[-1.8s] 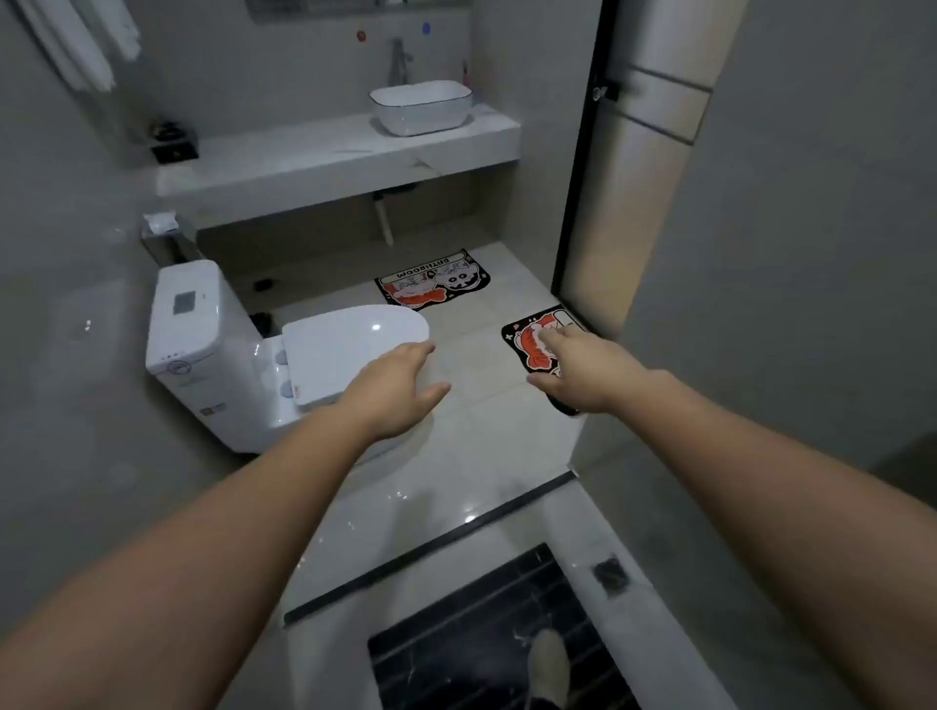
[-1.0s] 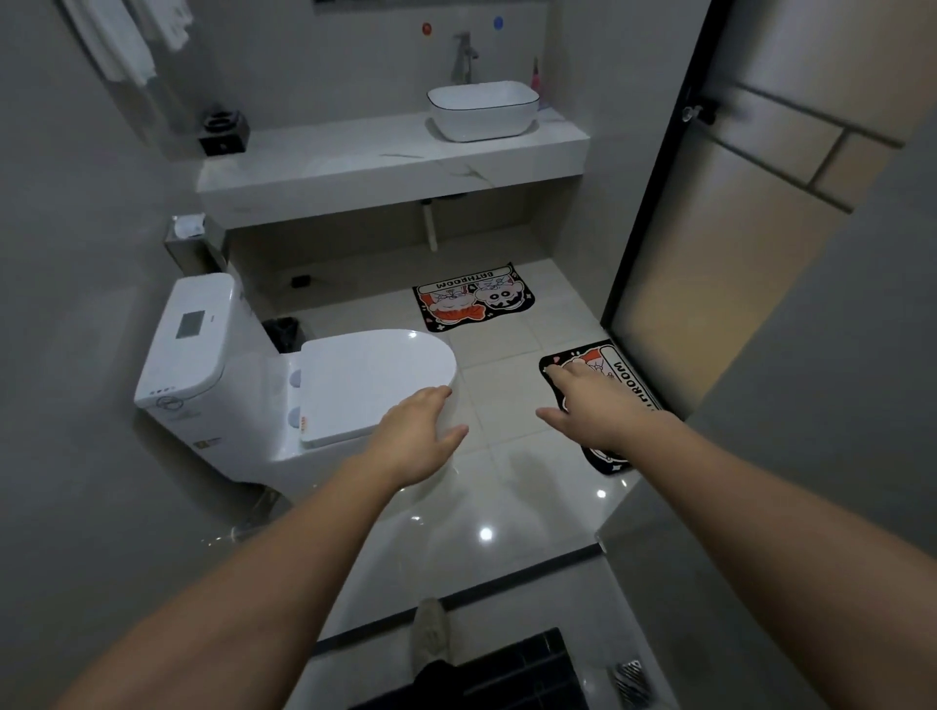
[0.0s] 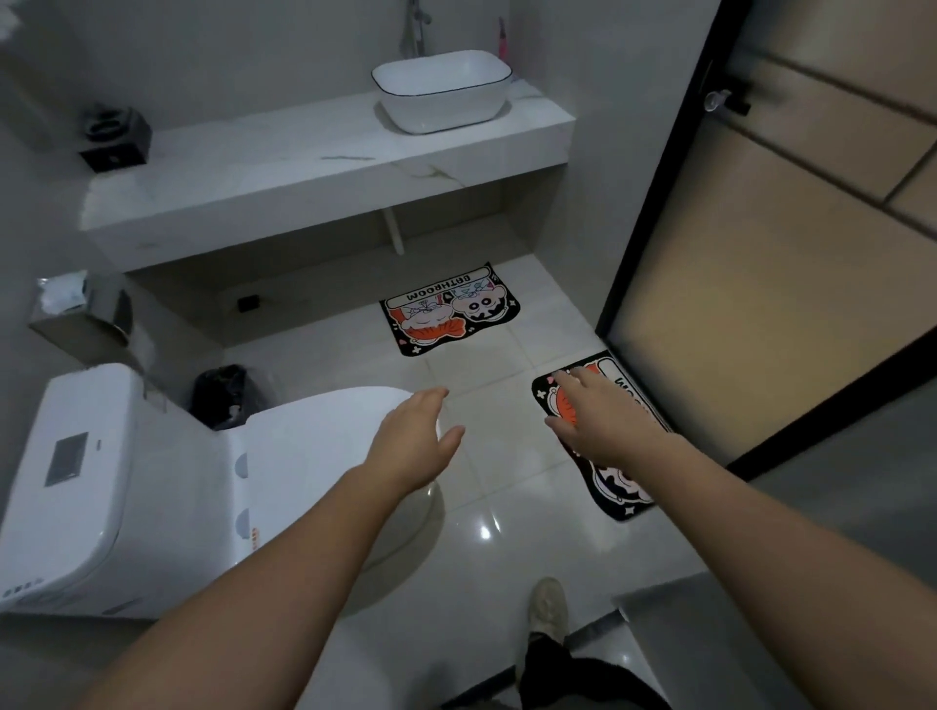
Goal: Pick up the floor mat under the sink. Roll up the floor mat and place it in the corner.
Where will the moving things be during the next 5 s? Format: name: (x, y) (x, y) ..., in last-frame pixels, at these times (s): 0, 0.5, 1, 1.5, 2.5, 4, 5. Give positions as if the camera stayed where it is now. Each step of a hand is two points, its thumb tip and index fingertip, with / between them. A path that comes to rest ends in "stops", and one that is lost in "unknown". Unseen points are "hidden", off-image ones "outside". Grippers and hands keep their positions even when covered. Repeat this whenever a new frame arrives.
left hand: (463, 419)/(446, 380) (466, 337)/(445, 312) (431, 253)/(418, 234) (428, 222)/(418, 209) (394, 192)/(387, 186) (452, 281)/(453, 271) (453, 282)/(457, 271)
right hand: (547, 414)/(558, 372) (540, 325)/(544, 291) (486, 240)/(495, 217) (488, 219)/(496, 204) (444, 177)/(444, 172) (479, 300)/(481, 294) (481, 290)/(482, 287)

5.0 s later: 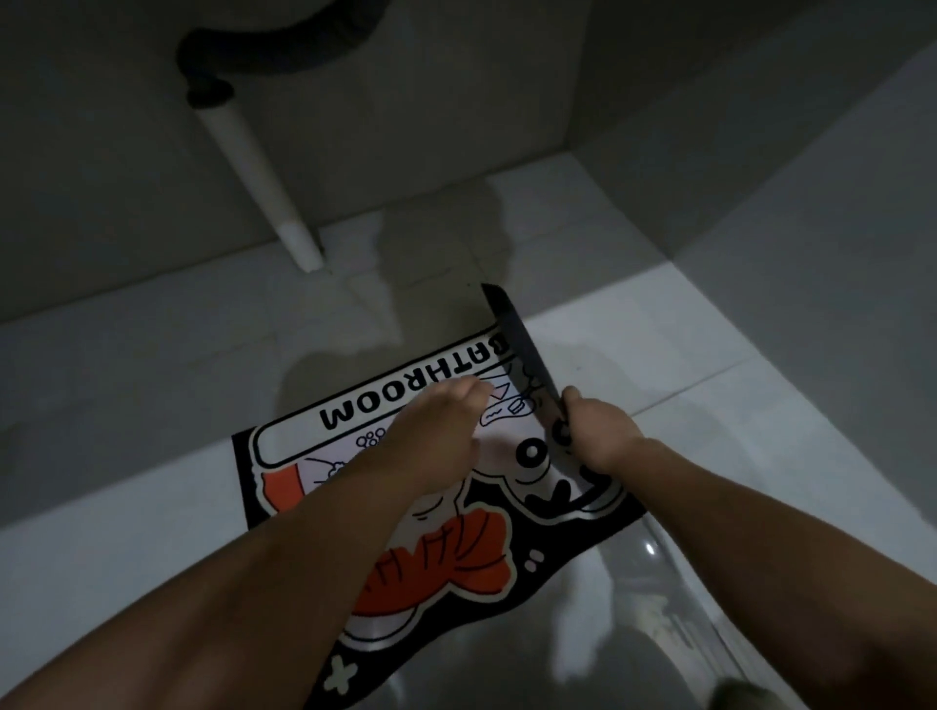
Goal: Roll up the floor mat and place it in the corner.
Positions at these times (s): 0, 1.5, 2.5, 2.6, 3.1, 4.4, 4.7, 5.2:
black cartoon-print bathroom mat: (432, 490) (550, 416) (513, 413) (510, 414) (485, 400) (454, 395) (462, 381) (444, 373)
left hand: (476, 430)/(489, 376) (403, 255)/(427, 246) (418, 288)/(440, 225) (426, 280)/(439, 233) (401, 312)/(405, 286) (430, 302)/(418, 273) (411, 302)/(409, 267) (426, 324)/(424, 289)
right hand: (568, 424)/(571, 410) (589, 228)/(508, 191) (581, 262)/(551, 234) (571, 260)/(546, 238) (556, 284)/(545, 264) (502, 292)/(495, 258) (507, 283)/(497, 256) (484, 310)/(456, 268)

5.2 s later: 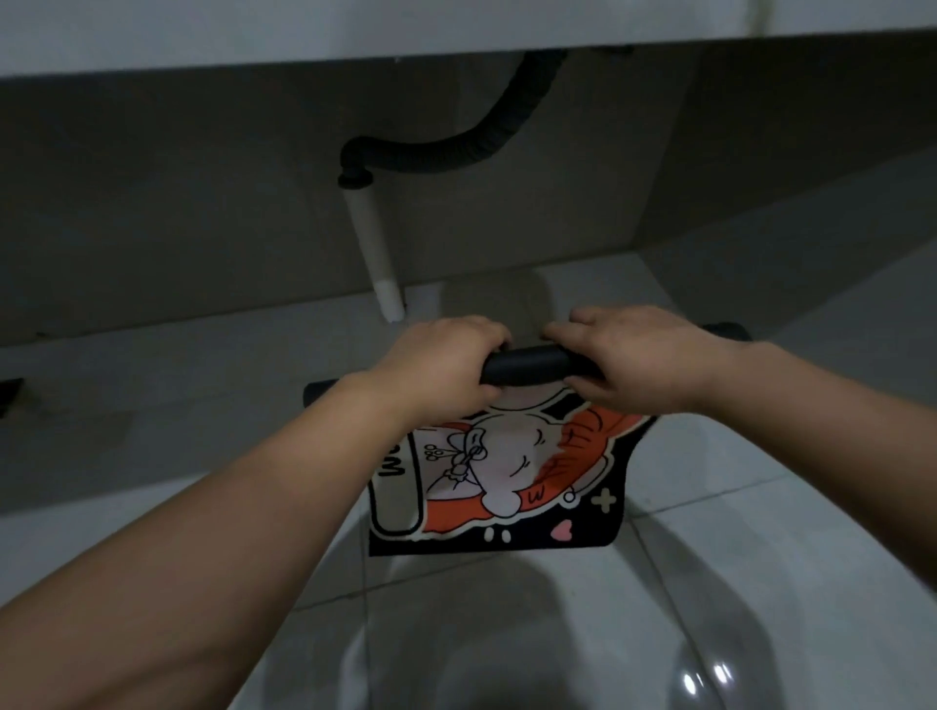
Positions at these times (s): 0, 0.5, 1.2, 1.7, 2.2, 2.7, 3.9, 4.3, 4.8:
black cartoon-print bathroom mat: (509, 425) (508, 414) (503, 408) (486, 410) (494, 403) (503, 392) (510, 389) (490, 388) (485, 389)
left hand: (507, 379)/(509, 351) (512, 376)/(518, 334) (502, 390)/(500, 355) (475, 377)/(480, 359) (467, 417)/(467, 392) (486, 428)/(484, 382) (490, 413)/(479, 356) (470, 393)/(463, 362) (472, 397)/(466, 366)
right hand: (557, 375)/(538, 338) (555, 408)/(544, 379) (533, 401)/(517, 378) (520, 422)/(505, 368) (524, 396)/(498, 355) (528, 384)/(507, 356) (525, 398)/(522, 368) (504, 423)/(506, 379) (527, 423)/(513, 378)

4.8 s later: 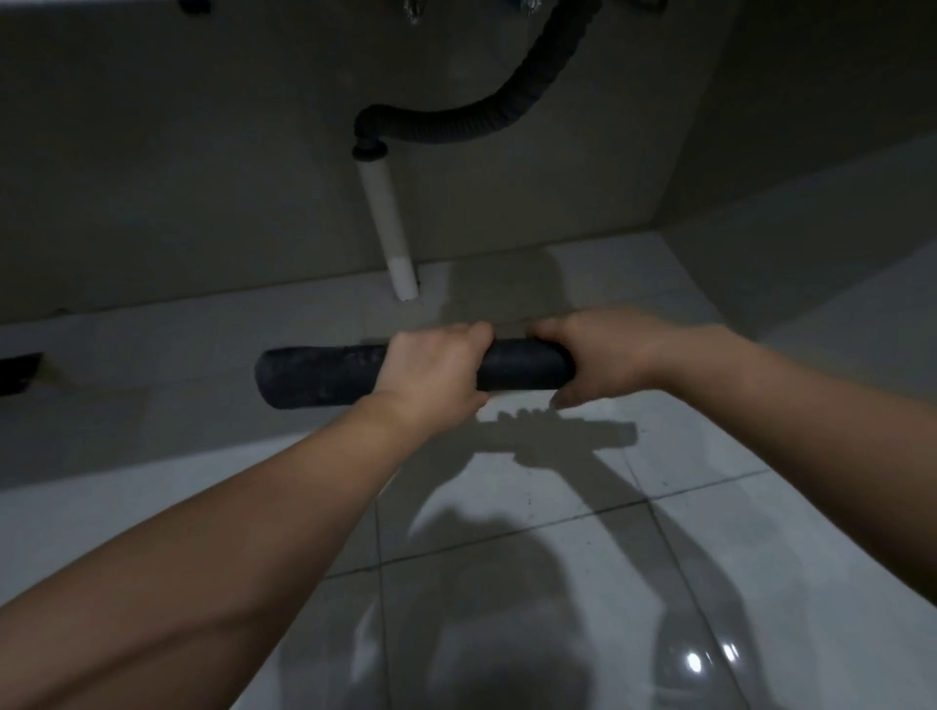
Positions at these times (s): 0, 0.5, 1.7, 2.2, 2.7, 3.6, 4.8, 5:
black cartoon-print bathroom mat: (505, 365) (513, 357) (605, 418) (599, 433) (600, 440) (701, 395) (847, 294) (800, 297)
left hand: (491, 373)/(485, 342) (497, 381)/(491, 343) (632, 433)/(585, 369) (637, 420)/(585, 359) (641, 403)/(602, 339) (684, 409)/(697, 340) (804, 340)/(806, 343) (771, 352)/(770, 353)
right hand: (548, 400)/(534, 354) (562, 365)/(535, 329) (593, 267)/(564, 252) (594, 317)/(565, 287) (579, 325)/(568, 279) (789, 395)/(784, 360) (822, 371)/(830, 363) (788, 385)/(778, 369)

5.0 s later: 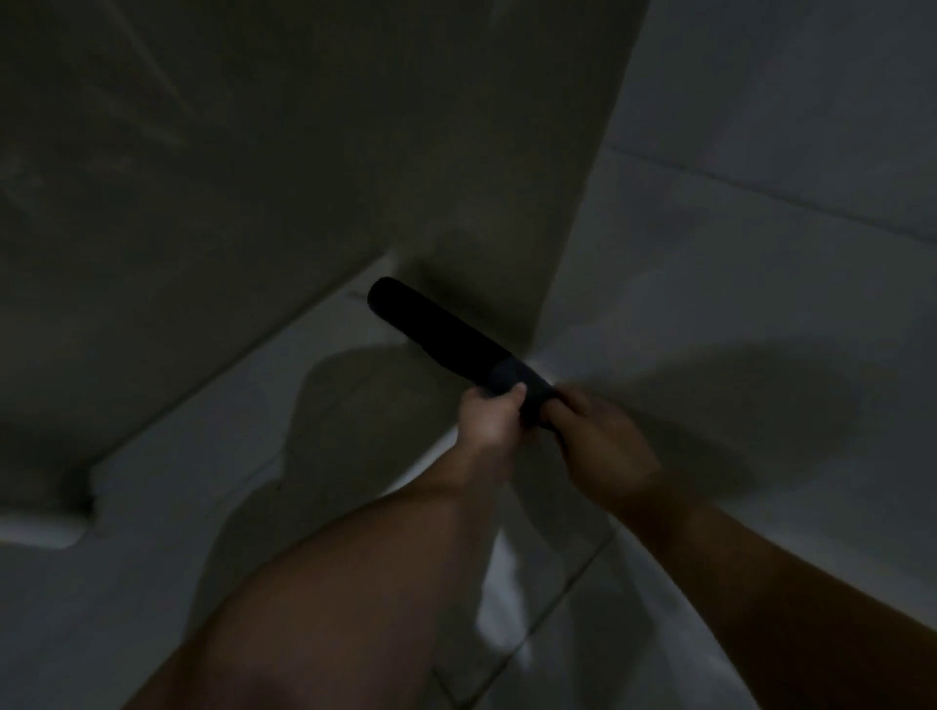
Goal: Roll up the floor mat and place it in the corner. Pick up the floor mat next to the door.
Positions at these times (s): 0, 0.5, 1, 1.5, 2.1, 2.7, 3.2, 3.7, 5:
black cartoon-print bathroom mat: (473, 353) (496, 354) (497, 357) (493, 364) (488, 390) (488, 390) hidden hidden hidden
left hand: (526, 390)/(524, 392) (539, 406)/(530, 400) (538, 414)/(531, 411) (560, 450)/(559, 421) outside/(920, 688) unknown
right hand: (555, 439)/(537, 419) (573, 439)/(560, 411) (581, 452)/(563, 442) (601, 452)/(581, 427) outside unknown

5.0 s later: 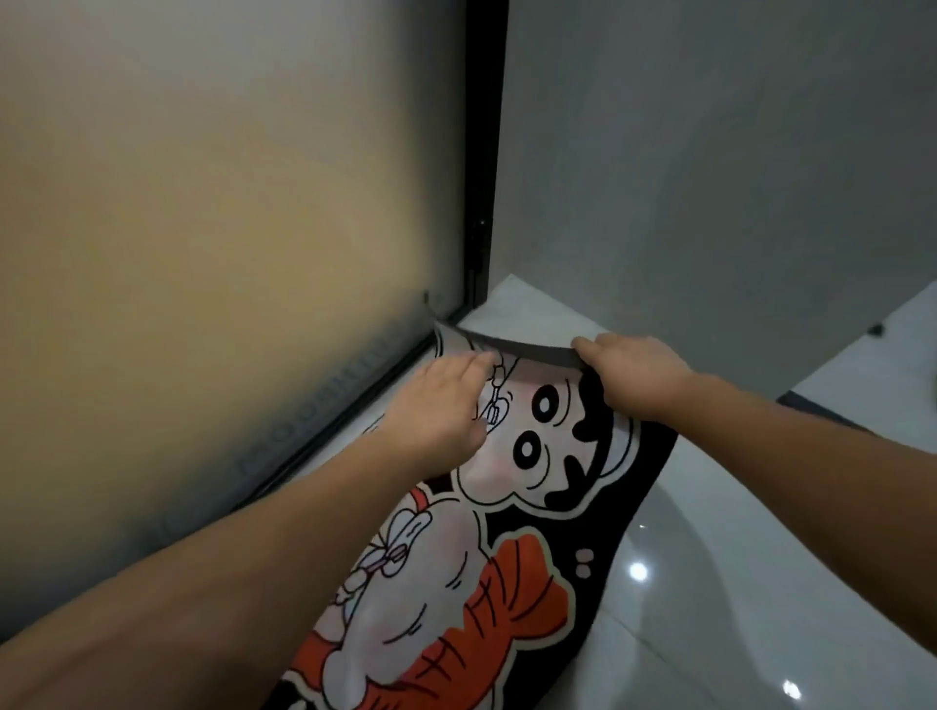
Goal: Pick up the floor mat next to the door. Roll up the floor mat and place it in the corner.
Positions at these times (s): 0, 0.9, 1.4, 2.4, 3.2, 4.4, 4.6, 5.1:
black cartoon-print bathroom mat: (476, 520) (547, 524) (546, 534) (542, 523) (544, 520) (538, 515) (536, 509) (516, 488)
left hand: (489, 410)/(493, 340) (436, 394)/(446, 382) (420, 380)/(455, 355) (411, 387)/(412, 378) (438, 389)/(425, 371) (416, 404)/(428, 383) (447, 397)/(446, 366) (430, 391)/(441, 359)
right hand: (608, 371)/(583, 349) (585, 344)/(519, 321) (634, 356)/(550, 309) (658, 373)/(621, 356) (651, 384)/(654, 380) (645, 409)/(633, 382) (641, 394)/(635, 369) (614, 387)/(600, 367)

